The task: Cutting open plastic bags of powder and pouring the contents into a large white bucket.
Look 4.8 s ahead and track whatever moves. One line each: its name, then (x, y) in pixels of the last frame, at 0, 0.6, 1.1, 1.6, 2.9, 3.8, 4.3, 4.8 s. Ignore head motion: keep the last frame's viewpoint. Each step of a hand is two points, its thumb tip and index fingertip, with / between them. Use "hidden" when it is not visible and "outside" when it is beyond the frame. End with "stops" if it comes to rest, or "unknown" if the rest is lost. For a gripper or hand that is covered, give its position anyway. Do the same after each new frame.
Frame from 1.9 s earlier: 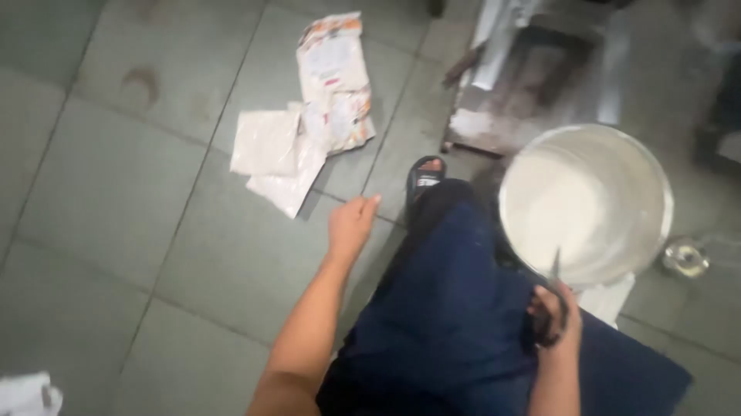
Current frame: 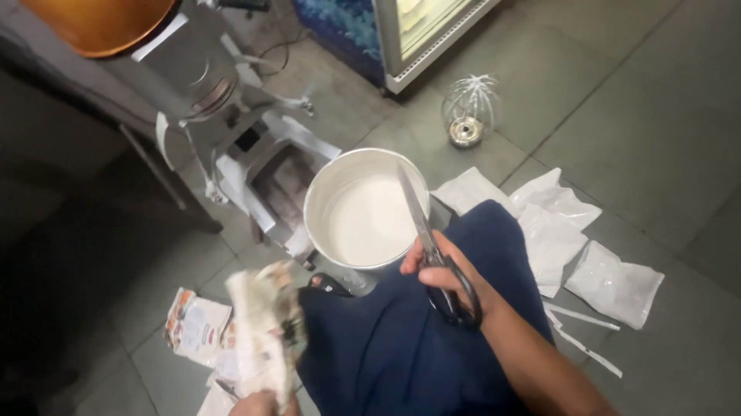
large black-handled scissors: (435, 257) (546, 273) (533, 292) (536, 289) (664, 288) (627, 324) (634, 294) (608, 291)
printed plastic bag of powder: hidden (487, 321) (504, 326) (500, 300) (526, 295) (528, 291) stops
right hand: (425, 274)/(414, 251) (527, 311)/(531, 276) (516, 324)/(519, 283) (511, 314)/(528, 283) (601, 311)/(635, 278) (633, 364)/(625, 307) (659, 315)/(603, 275) (651, 311)/(589, 276)

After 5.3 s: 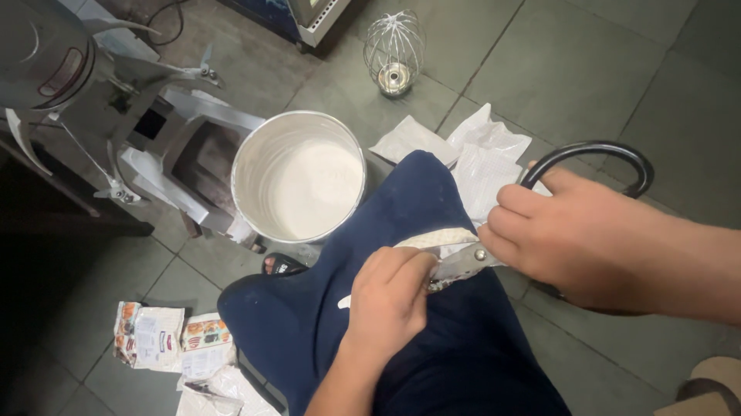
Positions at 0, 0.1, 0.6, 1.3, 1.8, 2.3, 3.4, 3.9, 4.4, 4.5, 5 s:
large black-handled scissors: (515, 245) (516, 249) (611, 244) (469, 232) (452, 221) (447, 230) hidden hidden (556, 262) (552, 265) (544, 273)
printed plastic bag of powder: (438, 257) (441, 257) (443, 260) (391, 251) (381, 261) (395, 255) hidden hidden (468, 306) (461, 295) (447, 262)
small white plastic scrap: hidden hidden hidden hidden hidden hidden (296, 213) (296, 213) (312, 183) (317, 175) (353, 110)
left hand: (431, 275)/(434, 261) (431, 271)/(432, 262) (426, 254)/(422, 253) (405, 223)/(398, 222) (432, 259)/(426, 255) (458, 288)/(454, 283) (299, 226)/(298, 225) (299, 225)/(298, 228) (284, 206)/(286, 206) (285, 209)/(287, 208) (356, 126)/(357, 130)
right hand: (548, 261)/(491, 232) (550, 268)/(487, 233) (634, 292)/(603, 216) (455, 258)/(466, 219) (438, 243)/(435, 216) (438, 250)/(439, 227) unknown

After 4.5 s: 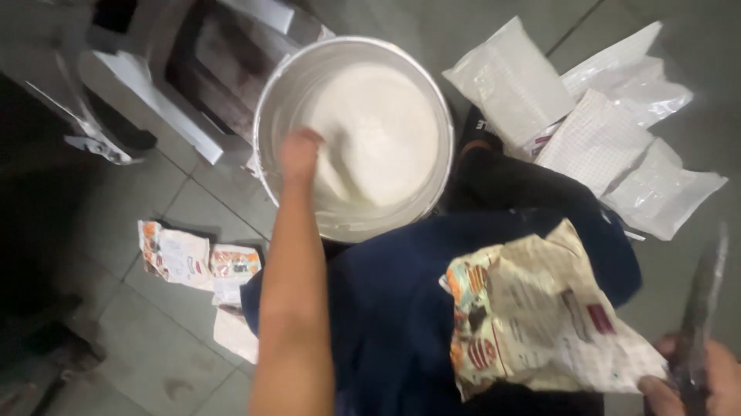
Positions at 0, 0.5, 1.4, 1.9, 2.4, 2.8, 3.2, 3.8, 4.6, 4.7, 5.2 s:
large black-handled scissors: (695, 341) outside outside outside outside outside outside outside outside outside outside
printed plastic bag of powder: (538, 318) (570, 361) outside outside outside outside outside outside outside outside outside
small white plastic scrap: (379, 127) (470, 83) outside stops
left hand: (320, 147)/(322, 143) (497, 129)/(490, 126) outside outside outside outside outside outside outside outside outside
right hand: (648, 378)/(673, 351) outside outside outside outside outside outside outside outside outside outside

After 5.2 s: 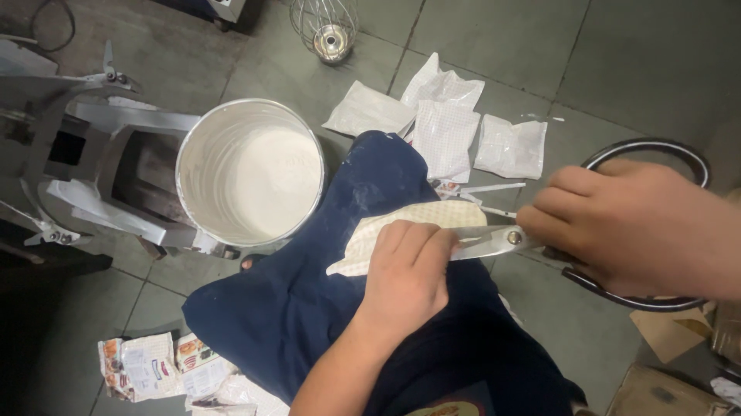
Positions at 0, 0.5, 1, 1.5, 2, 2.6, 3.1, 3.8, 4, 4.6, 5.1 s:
large black-handled scissors: (535, 238) (639, 218) (529, 242) (539, 259) (522, 206) (481, 201) (472, 197) (491, 179) (507, 179) (519, 158) (498, 173)
printed plastic bag of powder: (408, 231) (425, 234) (427, 227) (437, 228) (433, 221) (423, 216) (409, 214) (432, 234) (428, 231) (407, 217) (435, 216)
left hand: (446, 255)/(455, 236) (429, 238)/(429, 234) (425, 239)/(426, 232) (425, 234)/(425, 228) (433, 230)/(434, 222) (428, 229)/(422, 225) (434, 240)/(429, 228) (399, 234)/(400, 224) (388, 237)/(380, 232) (367, 217)/(350, 220) (412, 223)/(413, 209)
right hand: (580, 245)/(537, 221) (655, 273)/(632, 200) (502, 279)/(518, 227) (506, 268)/(516, 222) (487, 240)/(498, 202) (464, 224)/(467, 195) (467, 213)/(464, 194) (482, 207)/(493, 175) (489, 206)/(499, 177) (495, 196)/(509, 157) (476, 209)/(485, 173)

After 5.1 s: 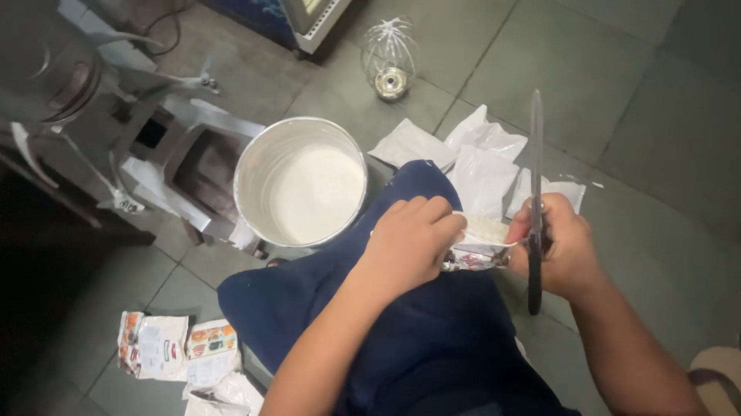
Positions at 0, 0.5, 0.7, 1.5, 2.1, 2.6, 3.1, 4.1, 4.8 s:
large black-handled scissors: (536, 217) (590, 213) (544, 212) (507, 207) (545, 198) (576, 194) (561, 201) (612, 264) (586, 235)
printed plastic bag of powder: (472, 243) (470, 243) (466, 248) (455, 245) (463, 231) (460, 235) (455, 238) (443, 237) (442, 237)
left hand: (451, 243)/(456, 229) (455, 236)/(452, 225) (449, 228)/(448, 219) (446, 233)/(445, 223) (440, 234)/(437, 229) (416, 221)/(412, 217) (403, 217)/(401, 197) (364, 205)/(380, 204) (369, 206)/(384, 205)
right hand: (510, 246)/(524, 214) (536, 245)/(565, 204) (504, 242)/(523, 210) (490, 233)/(502, 204) (506, 224)/(533, 194) (527, 221)/(555, 192) (521, 234)/(541, 201) (612, 323)/(614, 244) (612, 277)/(572, 217)

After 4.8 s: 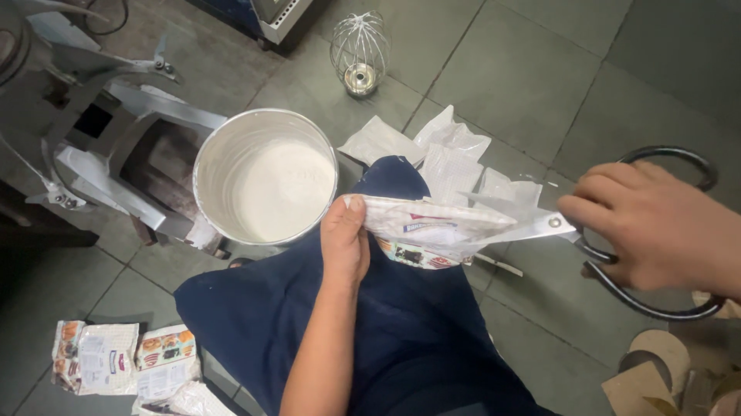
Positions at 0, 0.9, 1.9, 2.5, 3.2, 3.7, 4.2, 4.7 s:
large black-handled scissors: (573, 226) (553, 224) (563, 231) (548, 230) (543, 236) (558, 257) (577, 269) (508, 273)
printed plastic bag of powder: (431, 231) (431, 230) (430, 229) (441, 233) (466, 236) (505, 246) (518, 259) (444, 241)
left hand: (356, 200)/(370, 199) (364, 198)/(377, 198) (365, 195)/(380, 194) (380, 199)/(392, 201) (432, 220)/(436, 215) (492, 232)/(490, 226) (503, 243)/(496, 241) (373, 263)/(381, 258)
right hand: (597, 267)/(560, 209) (565, 269)/(542, 208) (575, 295)/(557, 217) (558, 280)/(548, 219) (546, 282)/(553, 225) (550, 304)/(561, 254) (567, 304)/(575, 258) (488, 293)/(491, 224)

